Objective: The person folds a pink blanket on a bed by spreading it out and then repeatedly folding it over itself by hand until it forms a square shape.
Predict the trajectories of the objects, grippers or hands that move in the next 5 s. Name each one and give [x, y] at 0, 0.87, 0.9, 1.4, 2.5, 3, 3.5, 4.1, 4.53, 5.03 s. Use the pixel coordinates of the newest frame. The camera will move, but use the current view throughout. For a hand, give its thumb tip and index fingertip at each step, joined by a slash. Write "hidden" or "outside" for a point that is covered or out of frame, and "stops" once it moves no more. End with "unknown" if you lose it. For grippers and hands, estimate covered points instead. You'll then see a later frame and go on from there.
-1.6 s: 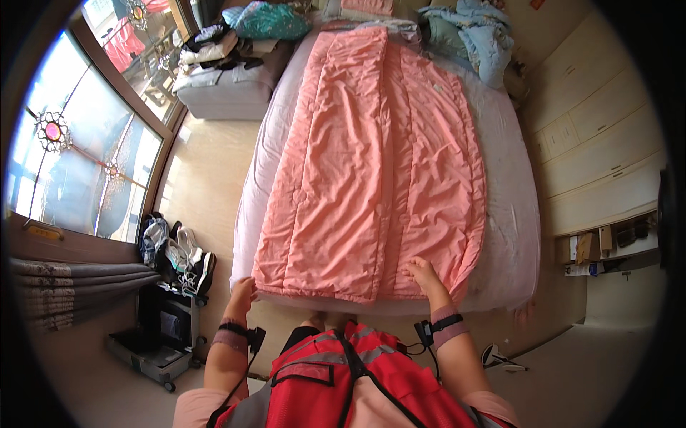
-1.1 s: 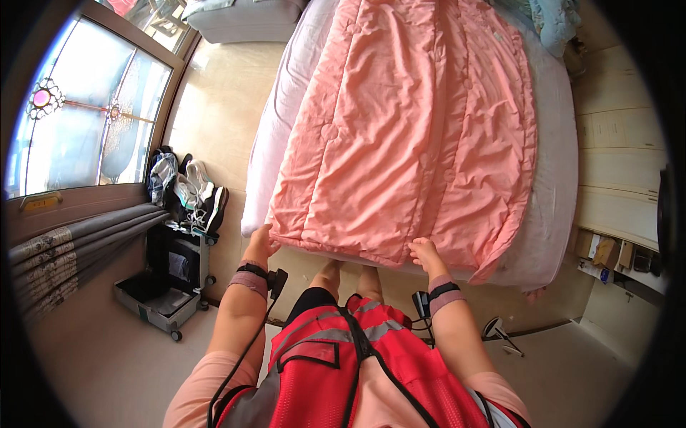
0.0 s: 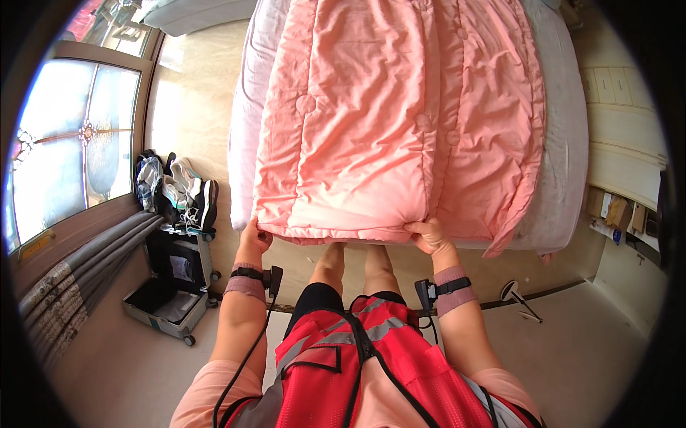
pink quilted blanket: [399, 86] [399, 87] [399, 88] [402, 88] [404, 77] [415, 59] [425, 66] [444, 67] [444, 53] [421, 37]
left hand: [253, 215]/[260, 219] [259, 223]/[268, 222] [260, 224]/[268, 224] [259, 216]/[260, 216] [268, 237]/[269, 237] [261, 234]/[265, 233] [256, 227]/[266, 229] [280, 234]/[264, 224] [317, 222]/[306, 211] [296, 209]/[291, 202]
right hand: [405, 225]/[402, 207] [409, 238]/[412, 226] [409, 238]/[412, 227] [409, 238]/[411, 227] [408, 241]/[412, 231] [406, 232]/[410, 228] [416, 195]/[421, 196] [483, 237]/[491, 233] [498, 221]/[508, 217] [452, 167]/[458, 137]

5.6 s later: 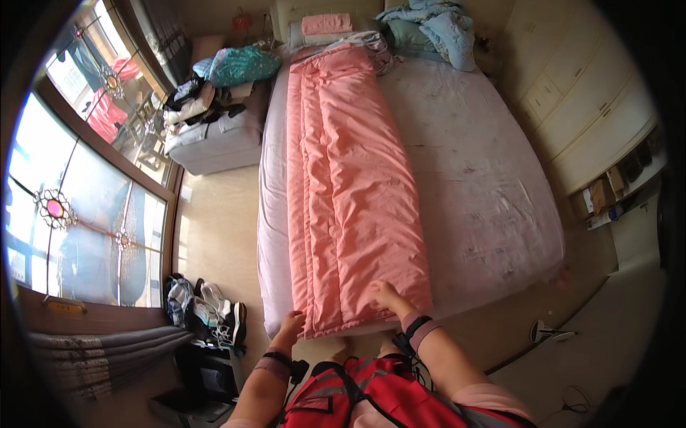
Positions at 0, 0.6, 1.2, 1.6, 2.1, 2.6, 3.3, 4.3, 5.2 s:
pink quilted blanket: [352, 171] [359, 195] [357, 204] [357, 206] [349, 201] [356, 193] [348, 159] stops
left hand: [308, 314]/[306, 312] [315, 309]/[310, 306] [308, 315]/[307, 313] [295, 312]/[294, 311] [308, 325]/[304, 320] [307, 332]/[301, 332] [269, 339]/[272, 339] [166, 342]/[170, 342] [140, 256]/[144, 256]
right hand: [372, 292]/[372, 284] [426, 311]/[428, 301] [423, 316]/[426, 308] [420, 323]/[422, 314] [414, 325]/[415, 301] [421, 314]/[414, 302] [408, 296]/[407, 288] [304, 305]/[307, 299] [293, 264]/[294, 265]

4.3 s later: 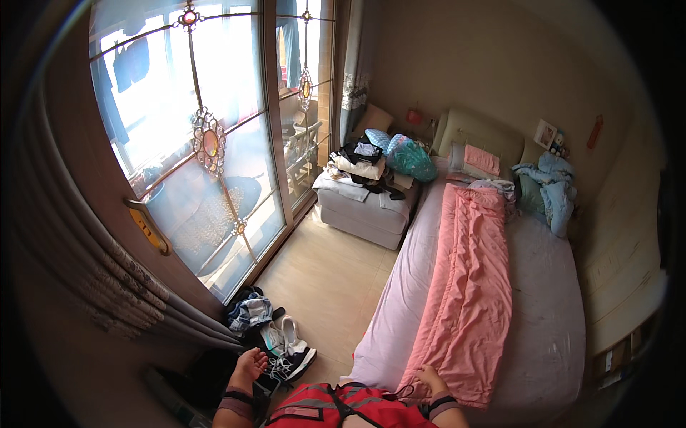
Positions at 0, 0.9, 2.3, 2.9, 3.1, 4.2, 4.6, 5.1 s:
pink quilted blanket: [472, 280] [472, 280] [472, 280] [463, 287] [460, 292] [456, 305] [461, 298] [466, 273]
left hand: [252, 350]/[255, 352] [273, 262]/[277, 264] [397, 205]/[397, 208] [419, 214]/[417, 217] [426, 219]/[424, 222] [440, 233]/[437, 236] [437, 234]/[434, 237] [433, 234]/[431, 236]
right hand: [409, 373]/[410, 370] [410, 340]/[408, 342] [422, 304]/[427, 307] [444, 283]/[444, 285] [439, 285]/[438, 286] [414, 326]/[413, 328] [407, 369]/[404, 371] [430, 332]/[436, 337]

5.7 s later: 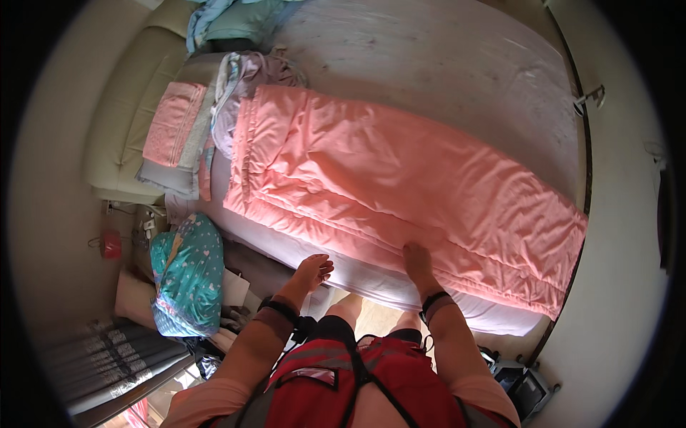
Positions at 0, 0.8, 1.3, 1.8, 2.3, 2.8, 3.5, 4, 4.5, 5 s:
pink quilted blanket: [402, 190] [368, 184] [356, 181] [351, 179] [351, 179] [340, 169] [352, 166] [344, 166] [340, 171] [336, 171]
left hand: [326, 258]/[327, 258] [315, 237]/[319, 239] [283, 208]/[282, 206] [258, 202]/[262, 204] [251, 218]/[253, 215] [240, 165]/[231, 163] [258, 101]/[256, 103] [246, 145]/[247, 143] [241, 171]/[237, 171] [237, 185]/[231, 187]
right hand: [406, 255]/[405, 253] [380, 249]/[376, 246] [380, 249]/[378, 246] [381, 252]/[383, 251] [378, 253]/[384, 253] [364, 229]/[367, 217] [367, 229]/[370, 218] [366, 229]/[369, 219] [369, 232]/[374, 216] [369, 232]/[375, 217]

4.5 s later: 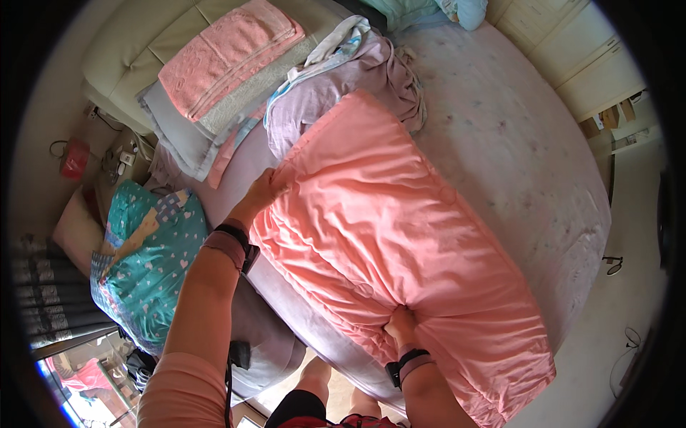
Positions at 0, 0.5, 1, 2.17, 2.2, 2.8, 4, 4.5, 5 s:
pink quilted blanket: [407, 257] [404, 255] [410, 257] [452, 311] [456, 315] [479, 352] [490, 362] [488, 360] [500, 372]
left hand: [288, 181]/[279, 174] [271, 196]/[260, 191] [274, 216]/[262, 187] [356, 310]/[361, 271] [355, 312]/[361, 271] [409, 395]/[420, 380] [435, 390]/[452, 357] [427, 380]/[453, 355] [466, 407]/[490, 386]
right hand: [389, 323]/[402, 307] [390, 323]/[402, 309] [393, 322]/[401, 312] [391, 326]/[405, 313] [397, 331]/[413, 317] [450, 379]/[463, 369] [468, 402]/[481, 399] [466, 398]/[480, 394] [488, 415]/[490, 406]

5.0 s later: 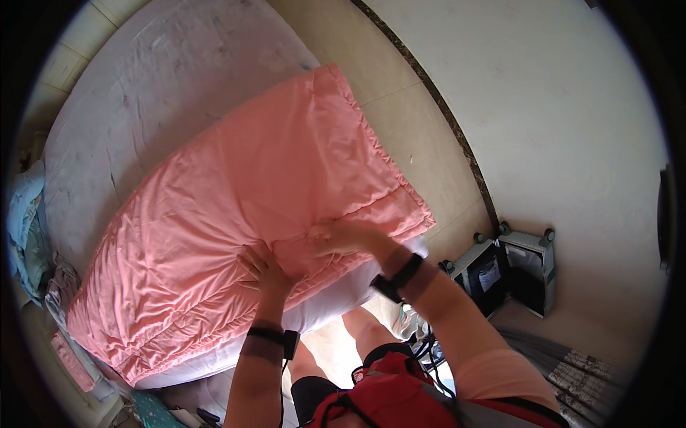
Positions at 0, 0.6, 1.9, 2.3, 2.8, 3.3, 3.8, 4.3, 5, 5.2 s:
pink quilted blanket: [230, 225] [235, 222] [143, 290] [155, 289] [158, 290] [163, 278] [152, 285] [155, 283] stops
left hand: [300, 272]/[250, 245] [309, 272]/[258, 243] [179, 306]/[193, 290] [195, 318]/[185, 301] [205, 321]/[196, 310] [175, 289]/[170, 281] [147, 254]/[123, 245] [151, 257]/[129, 241] [212, 311]/[195, 269] [214, 303]/[197, 267]
right hand: [325, 245]/[319, 229] [399, 183]/[407, 170] [187, 324]/[162, 283] [207, 288]/[187, 264] [230, 276]/[211, 233] [249, 306]/[233, 254] [247, 308]/[230, 259] [240, 310]/[225, 262] [245, 276]/[212, 242] [240, 264]/[215, 239]

